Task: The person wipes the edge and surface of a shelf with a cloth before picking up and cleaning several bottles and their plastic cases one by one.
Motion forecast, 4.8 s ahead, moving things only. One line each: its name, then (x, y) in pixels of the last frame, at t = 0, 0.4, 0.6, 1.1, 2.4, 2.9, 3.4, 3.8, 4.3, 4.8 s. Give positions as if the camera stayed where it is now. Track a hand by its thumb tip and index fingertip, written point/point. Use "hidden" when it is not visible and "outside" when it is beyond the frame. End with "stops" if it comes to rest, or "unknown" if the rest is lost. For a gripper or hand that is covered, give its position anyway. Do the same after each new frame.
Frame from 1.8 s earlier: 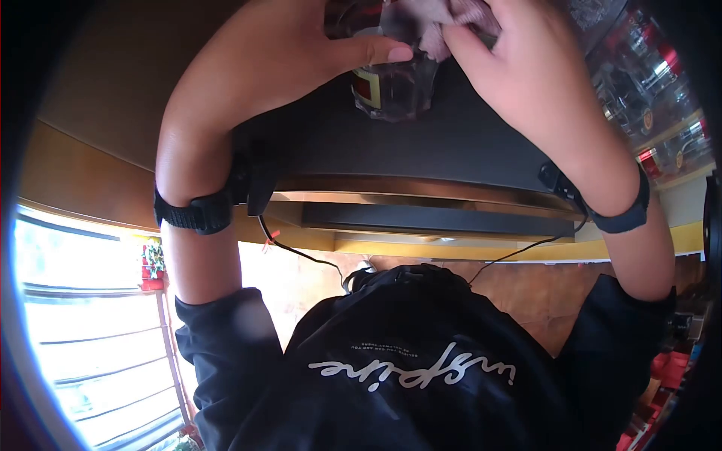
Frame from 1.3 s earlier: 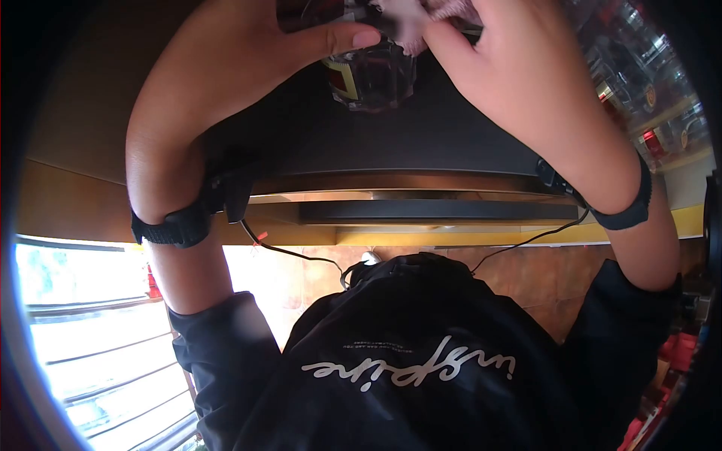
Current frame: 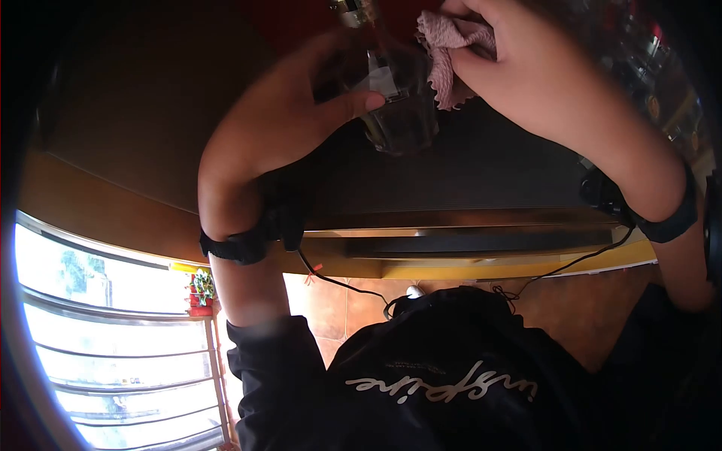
clear glass liquor bottle with red cap: (389, 81) (384, 88) (387, 85) (385, 84) (381, 77) (377, 75) (369, 77) (359, 74) (352, 30) (371, 67)
pink cleaning cloth: (451, 51) (392, 27) (423, 50) (441, 116) (438, 84) (428, 47) (395, 38) (388, 39) (389, 28) outside
left hand: (379, 101)/(359, 45) (382, 100)/(359, 38) (381, 104)/(358, 46) (384, 105)/(362, 43) (368, 113)/(362, 45) (369, 111)/(359, 47) (364, 109)/(351, 44) (385, 100)/(338, 68) (389, 89)/(346, 57) (375, 114)/(356, 48)
right hand: (446, 45)/(448, 42) (406, 36)/(396, 16) (441, 62)/(425, 36) (445, 109)/(439, 107) (437, 91)/(414, 74) (430, 55)/(410, 32) (390, 55)/(380, 21) (389, 57)/(381, 24) (393, 60)/(380, 21) outside

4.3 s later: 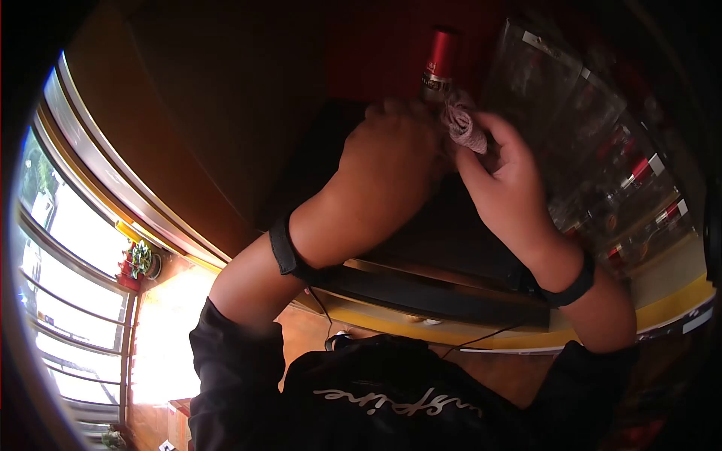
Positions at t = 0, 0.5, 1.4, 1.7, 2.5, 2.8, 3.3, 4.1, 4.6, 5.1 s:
clear glass liquor bottle with red cap: (431, 107) (430, 139) (444, 142) (440, 140) (452, 139) (456, 135) (504, 151) (527, 172) stops
pink cleaning cloth: (463, 124) (458, 60) (441, 112) (449, 126) (455, 205) (454, 231) (470, 268) (498, 283) (579, 311) (589, 285)
left hand: (435, 162)/(417, 125) (420, 176)/(420, 119) (438, 180)/(421, 121) (422, 177)/(427, 125) (441, 177)/(418, 132) (450, 176)/(431, 128) (500, 190)/(485, 141) (537, 214)/(533, 150) (512, 218)/(521, 179) (549, 304)/(559, 269)
right hand: (455, 147)/(458, 115) (479, 88)/(453, 38) (473, 152)/(438, 118) (472, 168)/(450, 136) (471, 241)/(454, 214) (474, 261)/(462, 236) (488, 298)/(479, 276) (508, 306)/(512, 288) (581, 327)/(594, 308) (577, 293)/(599, 277)

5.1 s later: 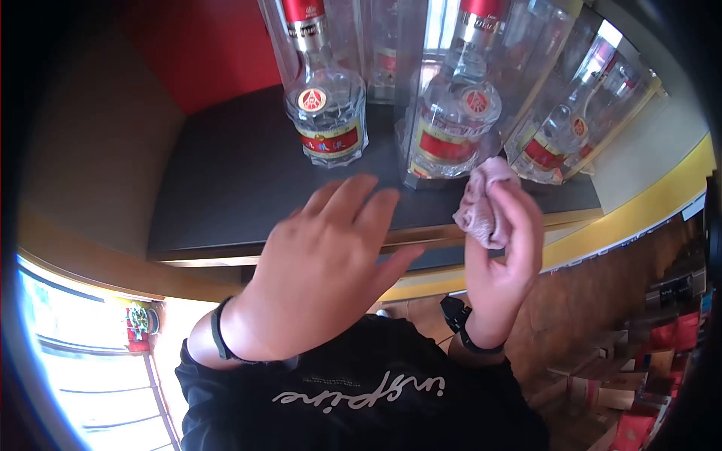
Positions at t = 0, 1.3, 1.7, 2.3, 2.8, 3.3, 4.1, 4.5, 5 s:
pink cleaning cloth: (487, 203) (466, 217) (426, 208) (371, 210) (410, 199) (515, 200) (593, 200) (598, 201) (650, 147)
left hand: (403, 251)/(390, 198) (340, 227)/(351, 196) (321, 240)/(353, 196) (336, 233)/(339, 200) (326, 235)/(344, 198) (318, 243)/(347, 199) (321, 243)/(348, 199) (324, 247)/(347, 202) (378, 192)/(425, 94)
right hand: (475, 218)/(497, 186) (454, 243)/(462, 216) (421, 263)/(410, 212) (377, 248)/(353, 204) (389, 255)/(390, 205) (501, 236)/(507, 198) (588, 214)/(594, 197) (591, 214)/(599, 195) (636, 176)/(663, 137)

